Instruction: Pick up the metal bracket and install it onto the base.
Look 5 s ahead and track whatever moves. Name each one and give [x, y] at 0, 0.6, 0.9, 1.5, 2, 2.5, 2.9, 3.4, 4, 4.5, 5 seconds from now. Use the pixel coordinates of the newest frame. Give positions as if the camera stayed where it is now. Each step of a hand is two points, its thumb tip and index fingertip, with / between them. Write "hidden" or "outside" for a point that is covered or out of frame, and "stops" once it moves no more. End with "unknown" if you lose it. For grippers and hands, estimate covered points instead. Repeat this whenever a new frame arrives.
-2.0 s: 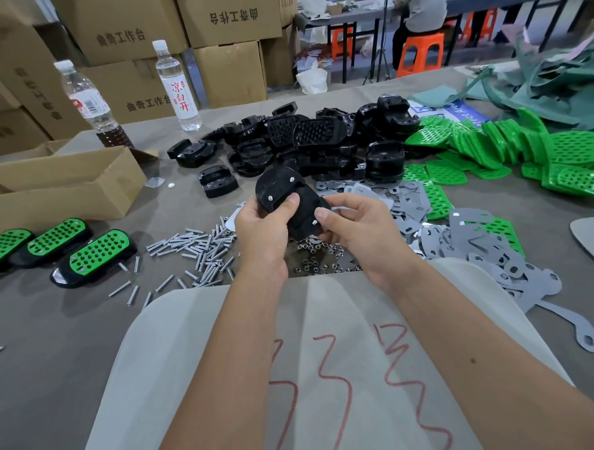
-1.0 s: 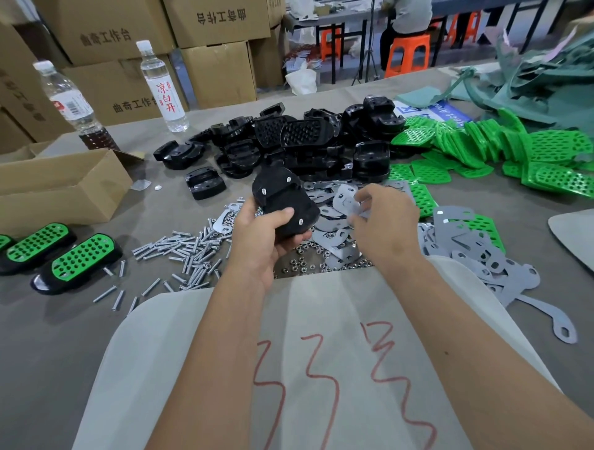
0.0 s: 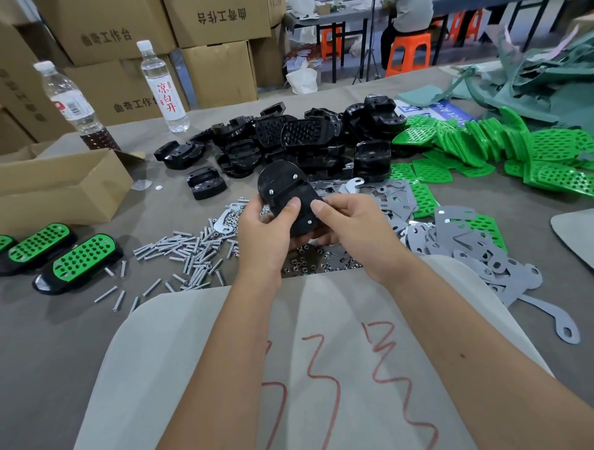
black oval plastic base: [290, 198] [296, 203] [305, 202] [344, 206] [307, 211] [313, 212] [309, 211] [308, 209] [309, 210] [302, 211] [300, 213]
curved metal bracket: hidden hidden hidden hidden [334, 209] [352, 206] [346, 208] [330, 216] [330, 213] [350, 205] [317, 218]
left hand: [296, 201]/[291, 192] [309, 219]/[306, 204] [316, 214]/[308, 202] [339, 202]/[340, 194] [303, 204]/[308, 191] [308, 206]/[312, 195] [308, 204]/[308, 193] [312, 205]/[301, 200] [312, 205]/[302, 196] [298, 210]/[292, 200] [298, 205]/[288, 200]
right hand: [315, 205]/[306, 216] [317, 202]/[321, 206] [331, 195]/[343, 202] [448, 193]/[449, 199] [332, 192]/[330, 196] [346, 193]/[344, 199] [341, 192]/[333, 197] [324, 194]/[322, 201] [328, 189]/[327, 203] [350, 186]/[345, 185] [308, 207]/[311, 201]

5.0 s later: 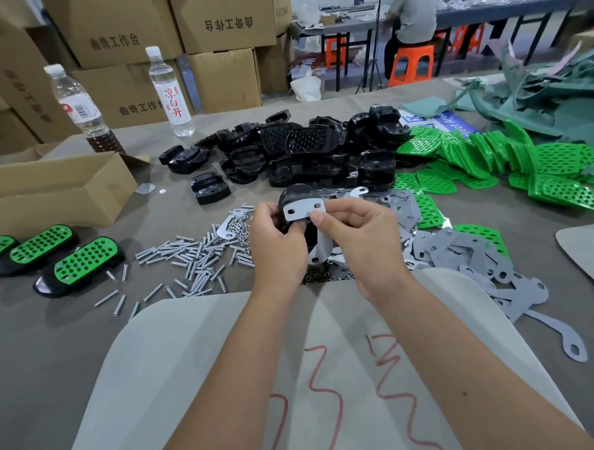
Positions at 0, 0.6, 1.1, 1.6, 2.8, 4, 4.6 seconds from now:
black oval plastic base: [304, 221] [307, 221] [312, 230] [316, 233] [325, 224] [306, 221] [301, 214]
curved metal bracket: [321, 226] [323, 227] [330, 233] [330, 234] [340, 222] [321, 221] [316, 216]
left hand: [302, 213]/[292, 208] [309, 217]/[300, 209] [317, 253]/[303, 227] [322, 247]/[308, 226] [328, 233]/[323, 234] [311, 221]/[313, 211] [306, 214]/[314, 204]
right hand: [313, 215]/[316, 209] [316, 215]/[337, 225] [321, 217]/[337, 232] [323, 214]/[335, 239] [341, 201]/[350, 240] [316, 214]/[324, 230] [312, 212]/[322, 232]

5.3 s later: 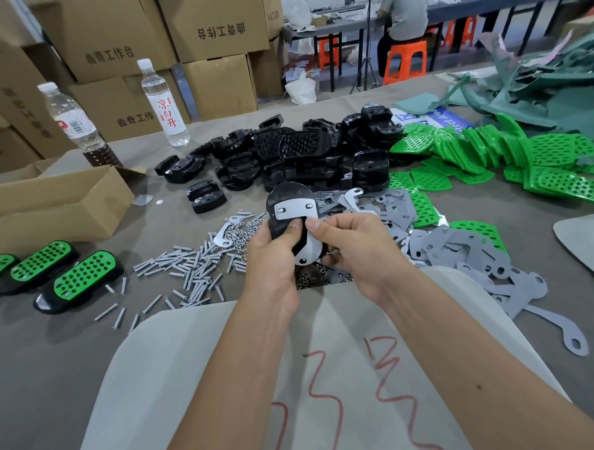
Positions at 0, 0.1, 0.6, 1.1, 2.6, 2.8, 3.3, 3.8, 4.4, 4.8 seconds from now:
black oval plastic base: [296, 223] [296, 222] [308, 224] [321, 220] [301, 229] [303, 227] [339, 201] [351, 199] [327, 214] [326, 216]
curved metal bracket: [310, 227] [310, 227] [323, 224] [336, 217] [315, 235] [318, 233] [351, 206] [362, 203] [340, 219] [339, 221]
curved metal bracket: hidden hidden hidden hidden hidden hidden [302, 244] [318, 246] [309, 222] [307, 224]
left hand: [301, 222]/[306, 211] [302, 221]/[308, 214] [320, 230]/[318, 221] [320, 239]/[320, 236] [303, 225]/[300, 216] [306, 223]/[302, 217] [318, 240]/[311, 224] [311, 246]/[301, 249] [305, 223]/[307, 230] [304, 227]/[306, 237]
right hand: [303, 223]/[317, 245] [304, 220]/[312, 243] [319, 215]/[323, 235] [331, 209]/[337, 227] [311, 233]/[309, 216] [314, 228]/[313, 212] [346, 203]/[349, 194] [356, 198]/[362, 191] [334, 209]/[336, 200] [331, 211]/[334, 201]

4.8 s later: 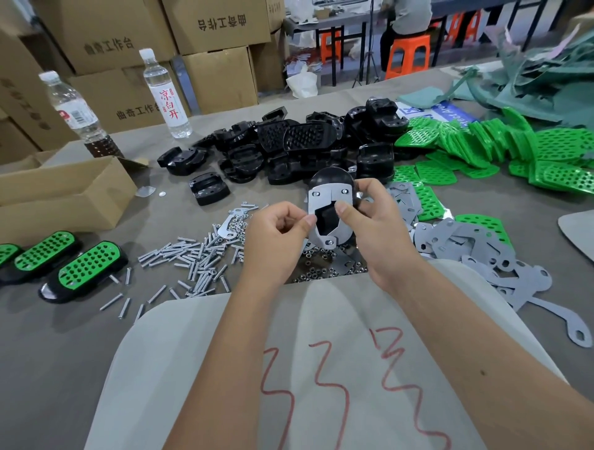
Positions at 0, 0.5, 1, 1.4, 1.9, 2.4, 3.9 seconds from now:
black oval plastic base: [331, 208] [322, 211] [294, 208] [293, 204] [261, 217] [282, 230] [304, 233]
curved metal bracket: [344, 213] [336, 215] [310, 208] [310, 203] [275, 210] [297, 229] [319, 236]
curved metal bracket: [313, 215] [307, 220] [283, 219] [284, 214] [256, 224] [268, 237] [289, 241]
left hand: [310, 219]/[312, 229] [311, 214]/[307, 198] [286, 208]/[288, 207] [287, 203]/[286, 205] [259, 210]/[244, 215] [284, 217]/[274, 219] [312, 221]/[303, 217]
right hand: [337, 203]/[340, 193] [329, 205]/[324, 196] [314, 232]/[309, 209] [317, 222]/[311, 204] [307, 259]/[318, 261] [321, 217]/[327, 217] [316, 214]/[324, 212]

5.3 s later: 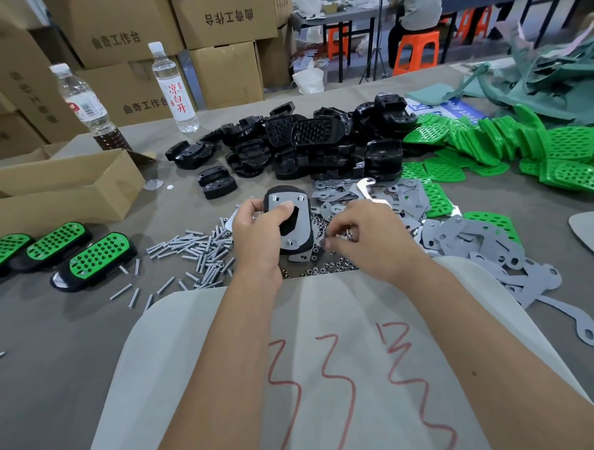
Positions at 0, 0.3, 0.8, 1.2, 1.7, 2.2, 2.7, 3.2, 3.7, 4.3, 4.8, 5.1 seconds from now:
black oval plastic base: [289, 220] [285, 220] [309, 230] [311, 230] [311, 233] [311, 233] [311, 233] [313, 231] [316, 230] [310, 228] stops
curved metal bracket: [303, 220] [300, 220] [323, 233] [326, 233] [326, 236] [326, 236] [325, 236] [327, 234] [330, 234] [325, 232] [320, 235] [320, 236]
curved metal bracket: [278, 228] [275, 229] [297, 238] [298, 239] [296, 241] [296, 241] [296, 241] [298, 240] [302, 240] [297, 238] stops
small metal nut: hidden [329, 245] [326, 208] [324, 212] [325, 213] [325, 214] [324, 215] [329, 211] [326, 211] stops
left hand: [292, 207]/[281, 207] [289, 209]/[279, 209] [314, 217]/[303, 218] [318, 217]/[306, 220] [319, 220]/[312, 217] [318, 220]/[312, 216] [318, 220]/[312, 216] [320, 219]/[313, 216] [322, 217]/[314, 217] [317, 214]/[309, 212] [311, 214]/[306, 212] [310, 216]/[305, 215]
right hand: [324, 240]/[329, 238] [330, 243]/[335, 249] [331, 211]/[328, 207] [325, 212]/[330, 213] [328, 216]/[329, 212] [330, 218]/[325, 214] [329, 216]/[326, 213] [328, 208]/[339, 214] [325, 210]/[343, 216] [325, 209]/[328, 209] [317, 223]/[320, 201] [318, 221]/[334, 207]

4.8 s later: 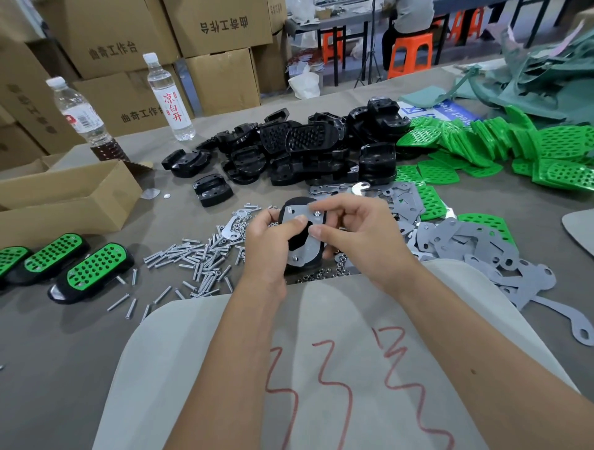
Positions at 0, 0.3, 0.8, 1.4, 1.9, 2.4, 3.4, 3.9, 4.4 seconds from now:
black oval plastic base: [302, 234] [302, 234] [298, 234] [298, 232] [280, 220] [271, 215] [293, 217] [296, 213] [296, 208]
curved metal bracket: [315, 241] [315, 241] [310, 243] [312, 239] [293, 213] [284, 206] [307, 207] [311, 203] [313, 201]
curved metal bracket: [289, 244] [290, 244] [292, 235] [292, 234] [269, 220] [260, 215] [284, 218] [286, 213] [287, 209]
small metal nut: [316, 214] [317, 214] [313, 216] [313, 212] [281, 200] [268, 192] [297, 194] [302, 189] [304, 186]
left hand: [305, 220]/[301, 218] [305, 222]/[300, 221] [312, 220]/[295, 218] [311, 217]/[294, 217] [282, 231]/[275, 221] [280, 221]/[272, 214] [303, 238]/[298, 217] [305, 229]/[302, 211] [305, 224]/[292, 202]
right hand: [312, 229]/[314, 207] [312, 227]/[328, 213] [320, 219]/[325, 224] [320, 208]/[331, 224] [321, 237]/[329, 240] [317, 242]/[322, 238] [305, 233]/[307, 229] [310, 227]/[312, 224] [306, 233]/[315, 232]

